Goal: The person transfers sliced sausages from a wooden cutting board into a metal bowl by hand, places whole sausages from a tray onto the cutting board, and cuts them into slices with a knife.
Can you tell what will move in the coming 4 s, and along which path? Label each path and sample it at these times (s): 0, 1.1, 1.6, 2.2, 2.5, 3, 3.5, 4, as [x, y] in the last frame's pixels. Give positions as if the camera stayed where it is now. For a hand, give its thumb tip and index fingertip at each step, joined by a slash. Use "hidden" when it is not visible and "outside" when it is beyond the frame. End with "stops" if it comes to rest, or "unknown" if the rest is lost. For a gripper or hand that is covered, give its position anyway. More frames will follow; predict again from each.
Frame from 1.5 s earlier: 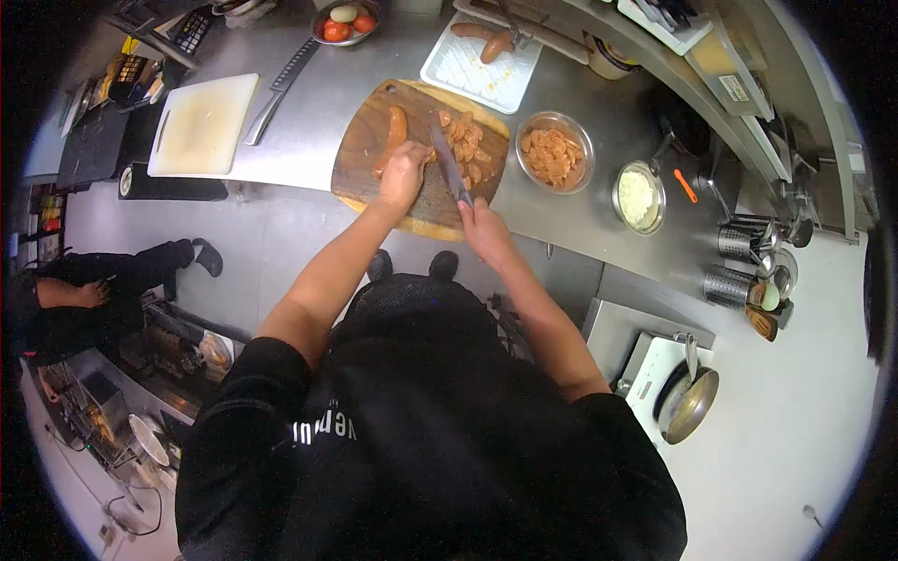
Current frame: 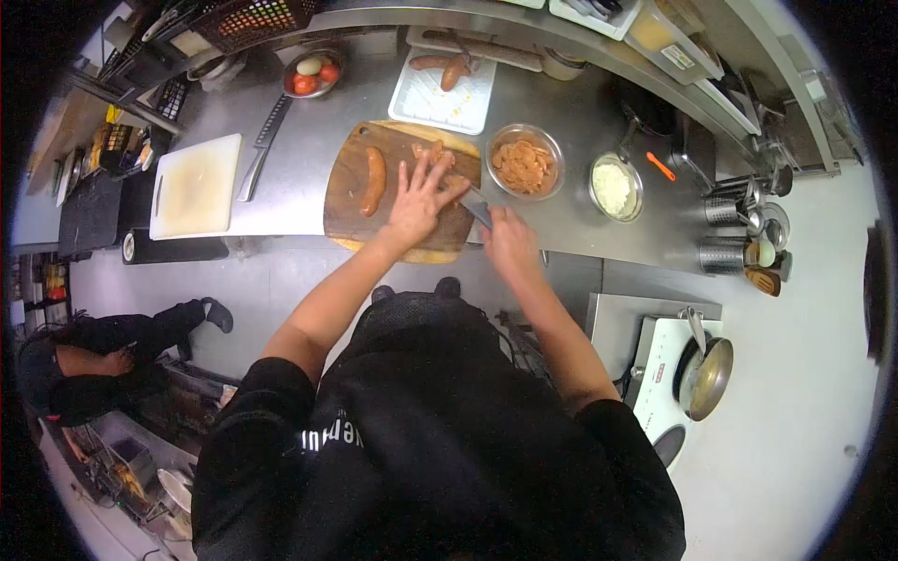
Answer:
chef's knife with dark handle: [471, 202] [463, 199] [562, 178] [546, 180] [545, 192] [542, 188] [461, 189] [455, 188]
pile of sausage slices: [439, 164] [447, 173] [525, 158] hidden hidden hidden hidden hidden
sausage half: [376, 181] [376, 181] [376, 181] [376, 181] [376, 181] [370, 171] [412, 199] [416, 202]
left hand: [438, 201]/[464, 183] [443, 184]/[438, 145] [504, 167]/[502, 143] [441, 196]/[438, 188] [451, 180]/[445, 178] [382, 162]/[368, 153] [432, 194]/[437, 171] [434, 194]/[440, 173]
right hand: [485, 227]/[497, 218] [476, 215]/[475, 213] [570, 197]/[573, 184] [563, 218]/[558, 207] [565, 232]/[559, 223] [545, 233]/[547, 232] [475, 221]/[484, 224] [465, 212]/[474, 216]

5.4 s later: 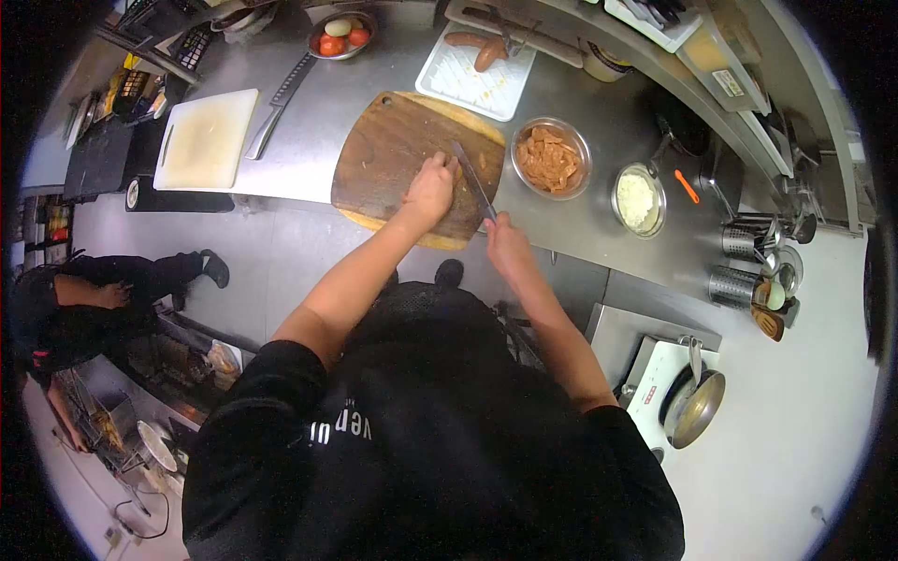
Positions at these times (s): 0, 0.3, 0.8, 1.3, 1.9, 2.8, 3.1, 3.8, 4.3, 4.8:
chef's knife with dark handle: [476, 184] [464, 163] [469, 183] [468, 179] [475, 175] [462, 185] [453, 170] [463, 183] [463, 173] [460, 165]
right hand: [487, 221]/[497, 227] [476, 199]/[486, 204] [479, 218]/[490, 223] [483, 217]/[495, 222] [484, 209]/[494, 216] [477, 219]/[488, 225] [462, 204]/[473, 210] [476, 217]/[489, 223] [478, 210]/[490, 218] [471, 197]/[481, 203]

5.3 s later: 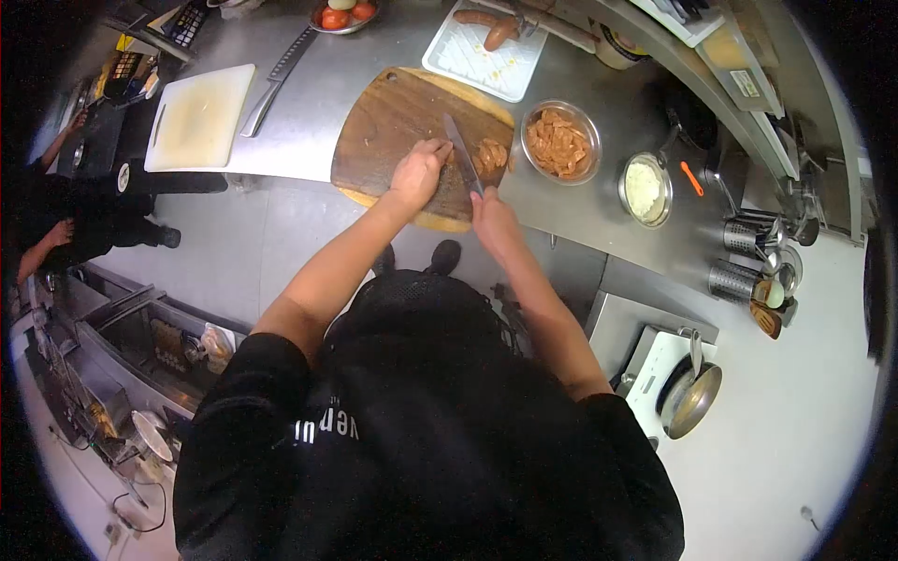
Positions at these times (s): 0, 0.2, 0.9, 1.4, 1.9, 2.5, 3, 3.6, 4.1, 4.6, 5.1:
chef's knife with dark handle: [464, 158] [459, 146] [452, 141] [460, 158] [458, 161] [453, 160] [456, 149] [438, 145] [443, 164] [436, 153] [475, 125]
sausage half: [427, 163] [427, 159] [423, 162] [428, 157] [427, 156] [425, 158] [424, 158] [421, 161] [421, 162] [420, 162] [473, 160]
left hand: [440, 161]/[449, 144] [439, 158]/[447, 142] [438, 162]/[445, 146] [442, 155]/[444, 141] [436, 157]/[442, 142] [433, 160]/[438, 147] [432, 163]/[437, 148] [427, 163]/[433, 150] [425, 162]/[427, 150] [425, 162]/[427, 154] [435, 173]/[434, 157]
right hand: [472, 192]/[484, 200] [471, 182]/[482, 191] [458, 181]/[470, 188] [467, 191]/[479, 199] [471, 197]/[482, 206] [465, 199]/[478, 207] [464, 185]/[475, 194] [445, 185]/[456, 192] [455, 201]/[468, 207] [436, 188]/[449, 193] [483, 177]/[495, 183]

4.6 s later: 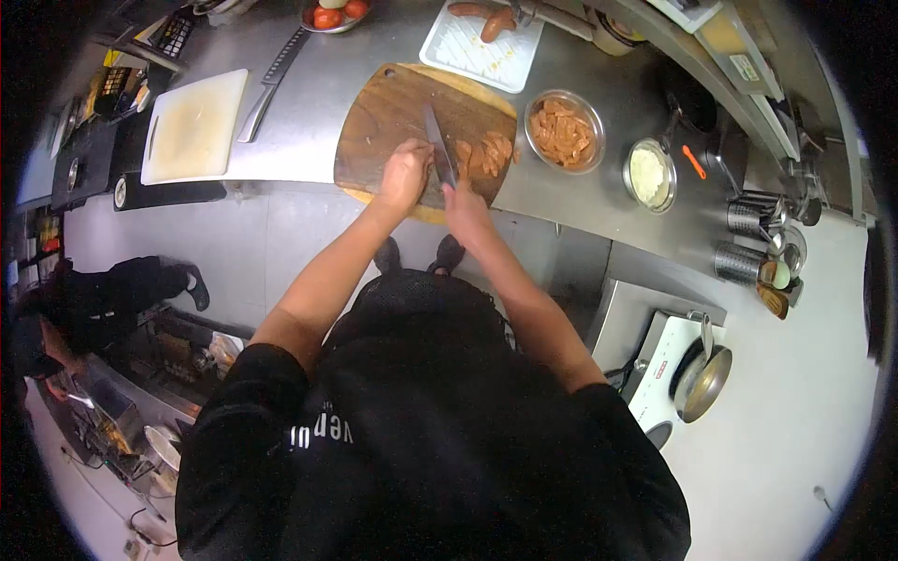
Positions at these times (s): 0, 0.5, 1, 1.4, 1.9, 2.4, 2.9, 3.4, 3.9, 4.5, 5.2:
chef's knife with dark handle: [441, 149] [480, 119] [583, 121] [572, 156] [523, 161] [509, 171] [493, 153] [605, 140] [507, 168] [613, 154] [547, 155]
sausage half: [424, 158] [477, 153] [477, 153] [477, 153] [477, 153] [472, 155] [477, 138] [577, 127] hidden hidden hidden
whole sausage: [498, 24] [498, 24] [498, 24] [498, 24] [498, 24] [498, 24] [498, 24] [498, 24] [498, 24] [498, 26] [465, 60]
left hand: [430, 158]/[432, 149] [442, 169]/[440, 153] [530, 172]/[532, 155] [521, 171]/[519, 160] [447, 138]/[451, 123] [460, 176]/[447, 132] [475, 156]/[471, 114] [484, 151]/[497, 131] [471, 154]/[474, 127] [512, 53]/[499, 41] [462, 74]/[454, 59]
right hand: [442, 183]/[456, 188] [492, 170]/[503, 176] [595, 172]/[599, 176] [584, 197]/[588, 204] [533, 194]/[543, 196] [527, 205]/[528, 210] [511, 178]/[502, 192] [616, 169]/[618, 174] [528, 203]/[524, 213] [620, 196]/[622, 198] [552, 192]/[548, 198]

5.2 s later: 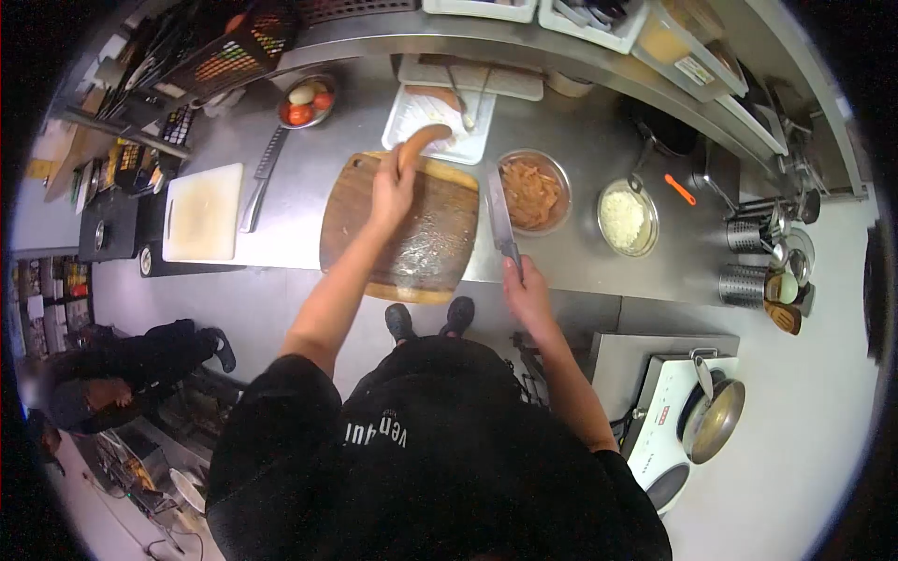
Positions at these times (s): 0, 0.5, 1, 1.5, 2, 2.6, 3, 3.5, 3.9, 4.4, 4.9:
chef's knife with dark handle: [502, 224] [439, 232] [463, 209] [423, 221] [408, 213] [407, 214] [403, 206] [412, 219] [407, 210] [422, 232] [429, 237]
whole sausage: [417, 143] [408, 211] [407, 205] [411, 214] [410, 215] [409, 212] [407, 211] [416, 212] stops
left hand: [409, 161]/[403, 146] [414, 227]/[399, 204] [425, 224]/[394, 192] [407, 208]/[403, 201] [409, 210]/[387, 187] [402, 203]/[385, 183] [401, 206]/[386, 182] [403, 204]/[389, 181] [409, 215]/[392, 188] stops
right hand: [509, 261]/[511, 267] [446, 262]/[451, 262] [472, 249]/[480, 241] [441, 257]/[452, 250] [428, 248]/[440, 244] [421, 244]/[434, 245] [417, 233]/[430, 231] [429, 250]/[442, 249] [420, 234]/[434, 232] [437, 264]/[452, 263] [441, 268]/[455, 268]

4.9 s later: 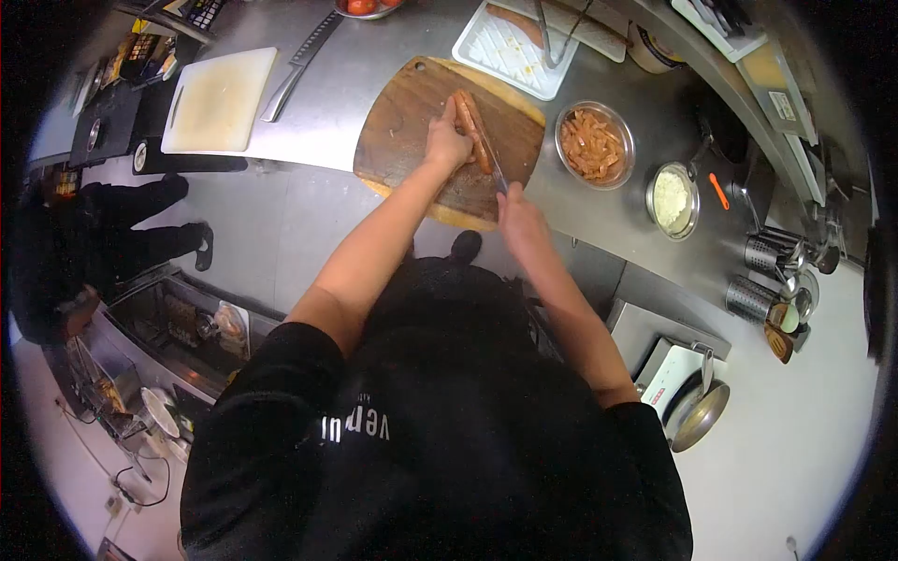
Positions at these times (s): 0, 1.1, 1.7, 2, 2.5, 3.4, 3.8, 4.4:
chef's knife with dark handle: [492, 160] [535, 216] [490, 147] [481, 134] [480, 131] [513, 192] [519, 192] [530, 204]
whole sausage: [473, 132] [480, 133] [473, 134] [470, 129] [472, 124] [502, 120] stops
split sausage half: hidden hidden hidden hidden hidden [461, 126] [414, 93] [415, 102]
left hand: [471, 139]/[451, 100] [475, 136]/[461, 98] [476, 139]/[459, 100] [475, 139]/[454, 101] [468, 115]/[450, 87] [468, 130]/[435, 98] [439, 111]/[429, 87] [538, 35]/[508, 21]
right hand: [500, 196]/[512, 199] [552, 265]/[560, 265] [499, 181]/[511, 185] [487, 165]/[498, 169] [487, 157]/[496, 160] [532, 239]/[543, 242] [542, 236]/[551, 237] [548, 254]/[557, 257]

